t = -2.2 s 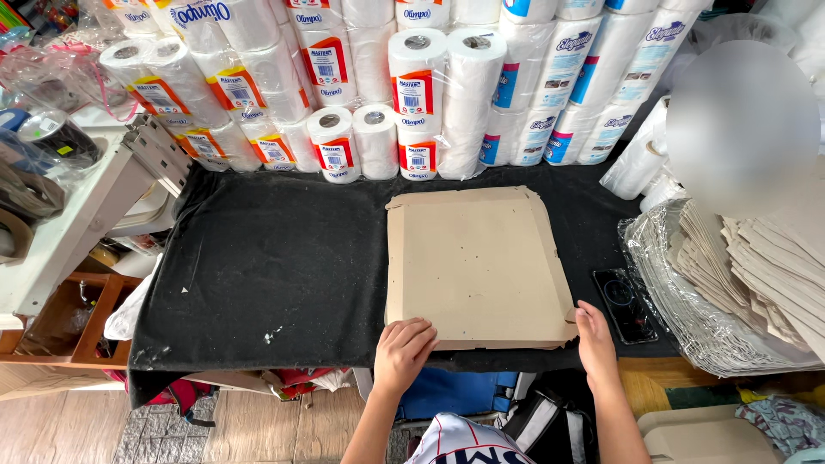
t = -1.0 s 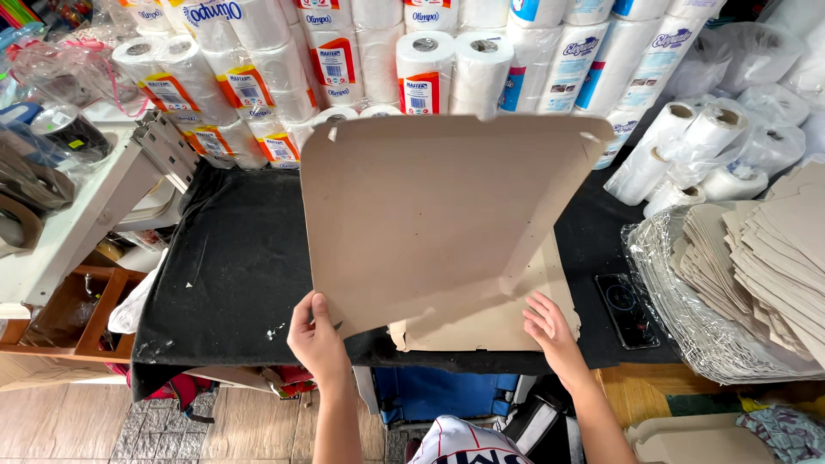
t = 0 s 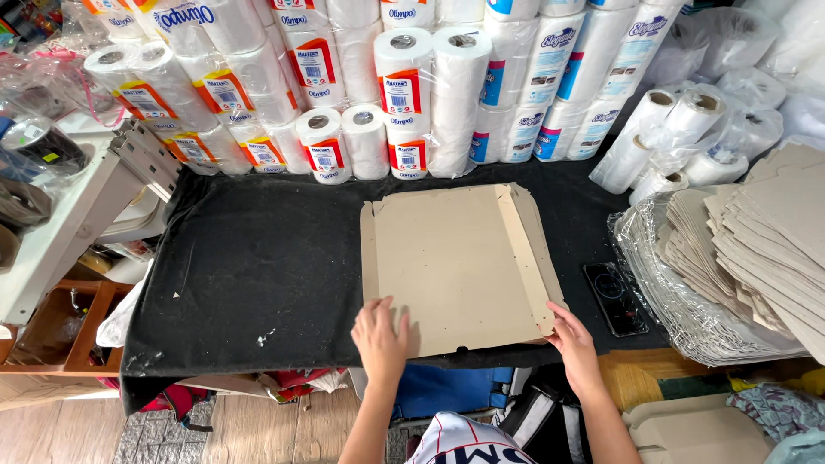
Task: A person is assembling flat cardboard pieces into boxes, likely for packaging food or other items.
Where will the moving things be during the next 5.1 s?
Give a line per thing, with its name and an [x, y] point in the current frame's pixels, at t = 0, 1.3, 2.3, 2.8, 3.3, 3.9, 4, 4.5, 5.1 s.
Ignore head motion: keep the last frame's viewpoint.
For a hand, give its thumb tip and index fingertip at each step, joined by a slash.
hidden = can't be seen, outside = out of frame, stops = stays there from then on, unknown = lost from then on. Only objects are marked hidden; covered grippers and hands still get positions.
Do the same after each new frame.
brown cardboard box blank: [451, 271] [433, 270] [434, 268] [432, 267] [432, 267] [431, 268] [430, 267] [429, 265] [424, 260]
left hand: [406, 313]/[391, 299] [502, 338]/[495, 342] [499, 331]/[501, 338] [492, 339]/[503, 336] [488, 328]/[492, 335] [497, 327]/[486, 337] [496, 326]/[487, 339] [500, 331]/[492, 338] [485, 322]/[480, 322]
right hand: [555, 319]/[546, 302] [519, 338]/[510, 338] [518, 334]/[507, 332] [512, 331]/[505, 333] [510, 330]/[508, 334] [506, 327]/[504, 332] [505, 329]/[502, 332] [504, 332]/[503, 336] [496, 317]/[501, 325]

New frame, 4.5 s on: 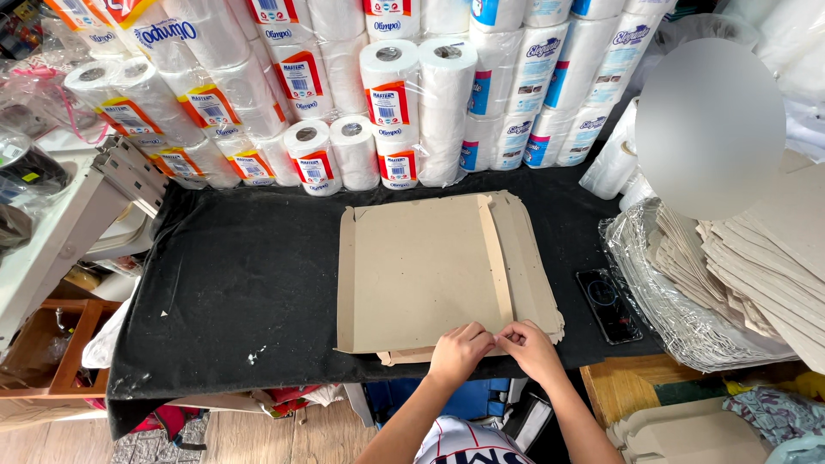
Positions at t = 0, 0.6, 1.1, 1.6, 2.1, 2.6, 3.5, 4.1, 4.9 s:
left hand: [494, 338]/[486, 345] [479, 329]/[474, 329] [473, 314]/[473, 314] [469, 314]/[479, 311] [476, 314]/[468, 316] [479, 314]/[479, 314] stops
right hand: [498, 339]/[497, 342] [490, 324]/[496, 331] [500, 310]/[494, 316] [501, 307]/[496, 310] [506, 307]/[493, 309] [496, 309]/[486, 310] [513, 313]/[508, 310] [499, 311]/[503, 310] [491, 316]/[492, 303]

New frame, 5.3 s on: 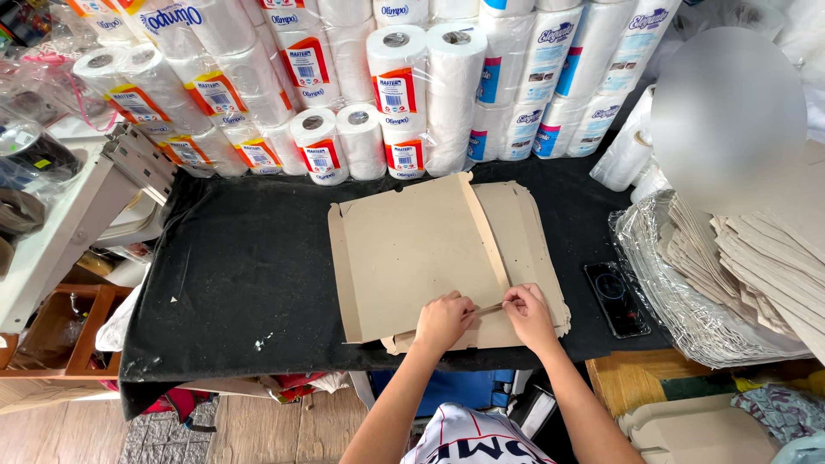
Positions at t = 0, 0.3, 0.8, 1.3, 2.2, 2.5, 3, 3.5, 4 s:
brown cardboard box blank: [416, 256] [431, 257] [433, 268] [436, 267] [435, 254] stops
left hand: [471, 318]/[468, 314] [432, 334]/[433, 332] [479, 381]/[476, 357] [469, 361]/[476, 365] [473, 334]/[478, 335] [477, 336]/[483, 337] [473, 331]/[482, 332] [465, 333]/[479, 332] [478, 337]/[479, 329]
right hand: [505, 304]/[505, 300] [524, 295]/[524, 281] [500, 327]/[498, 330] [502, 326]/[499, 326] [492, 336]/[496, 341] [488, 339]/[492, 340] [485, 334]/[483, 328] [489, 331]/[481, 327] [477, 336]/[476, 327]

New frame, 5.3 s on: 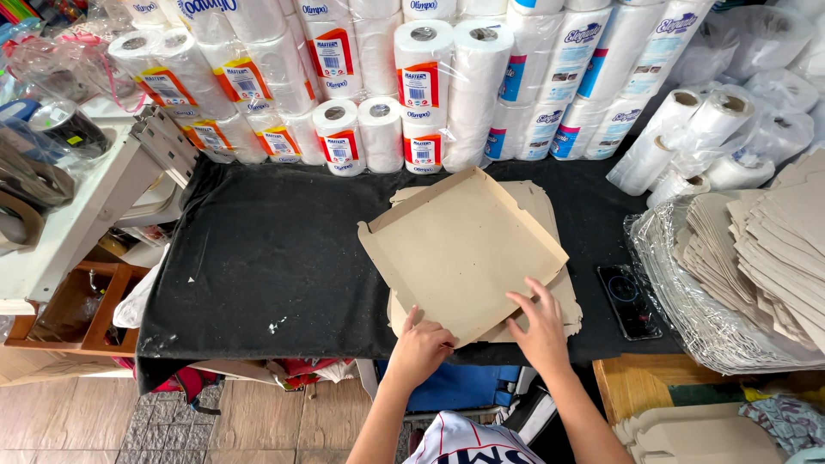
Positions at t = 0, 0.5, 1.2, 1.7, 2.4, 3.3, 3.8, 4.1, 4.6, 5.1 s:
brown cardboard box blank: [462, 254] [463, 256] [453, 250] stops
left hand: [445, 345]/[450, 349] [453, 374]/[468, 352] [472, 334]/[472, 333] [476, 324]/[474, 327] [478, 325]/[479, 327] [477, 322]/[479, 323] [468, 321]/[466, 324] [469, 321]/[469, 323] [474, 324]/[473, 326] [473, 330]/[471, 328]
right hand: [510, 320]/[507, 297] [475, 356]/[485, 352] [494, 341]/[491, 342] [501, 337]/[503, 339] [487, 327]/[495, 324] [485, 325]/[479, 320] [496, 323]/[484, 323] [495, 326]/[488, 318] [490, 328]/[483, 324] [493, 331]/[489, 330]

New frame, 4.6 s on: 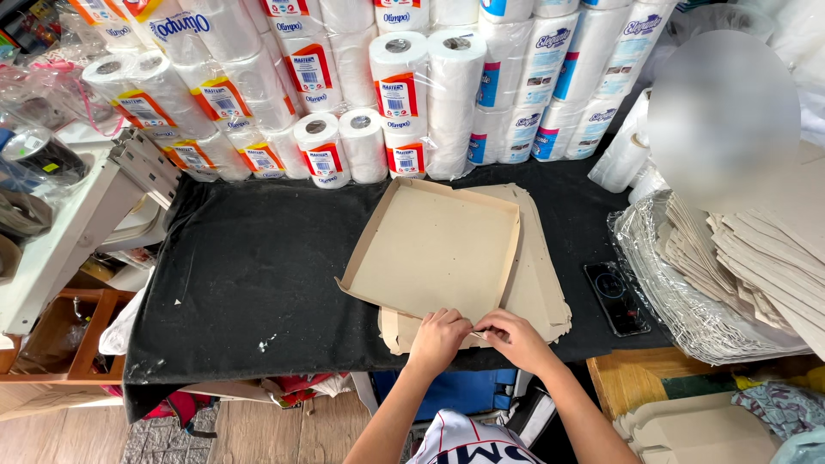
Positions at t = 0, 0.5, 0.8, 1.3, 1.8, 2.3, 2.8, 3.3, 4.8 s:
brown cardboard box blank: [436, 255] [435, 256] [445, 257] [441, 264] [455, 261] [456, 257] stops
left hand: [467, 331]/[466, 333] [466, 336]/[464, 335] [420, 333]/[421, 321] [401, 349]/[400, 347] [448, 368]/[453, 355] [455, 343]/[458, 344] [463, 333]/[464, 337] [465, 334]/[469, 337] [425, 320]/[427, 316]
right hand: [483, 333]/[475, 330] [486, 336]/[482, 335] [511, 330]/[510, 330] [529, 304]/[528, 292] [458, 374]/[455, 354] [471, 352]/[478, 352] [476, 347]/[483, 352] [477, 343]/[484, 348] [496, 340]/[495, 341]

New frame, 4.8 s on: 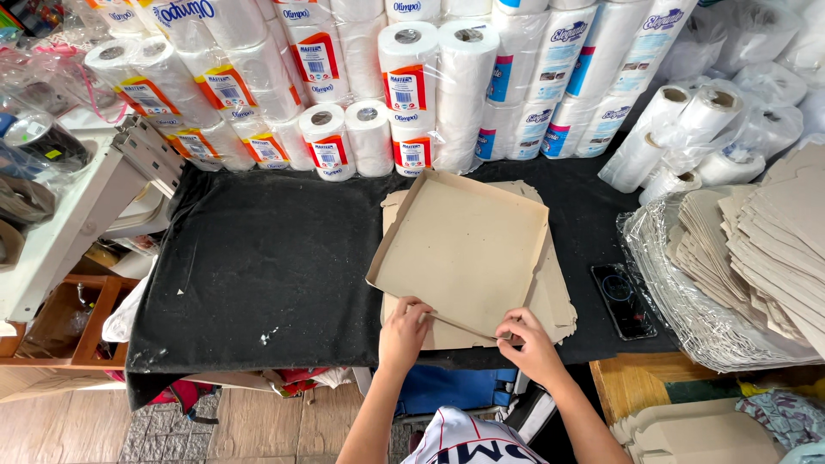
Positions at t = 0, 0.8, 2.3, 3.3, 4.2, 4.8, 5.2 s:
brown cardboard box blank: [463, 254] [463, 250] [294, 275] [253, 255] stops
left hand: [427, 318]/[429, 314] [402, 313]/[376, 292] [317, 329]/[301, 331] [296, 316]/[269, 311] [439, 354]/[420, 297] [439, 351]/[440, 334] [446, 332]/[458, 327]
right hand: [499, 340]/[498, 342] [538, 317]/[538, 310] [364, 329]/[366, 326] [322, 324]/[314, 299] [521, 301]/[536, 285] [544, 331]/[556, 288] [576, 306]/[578, 295]

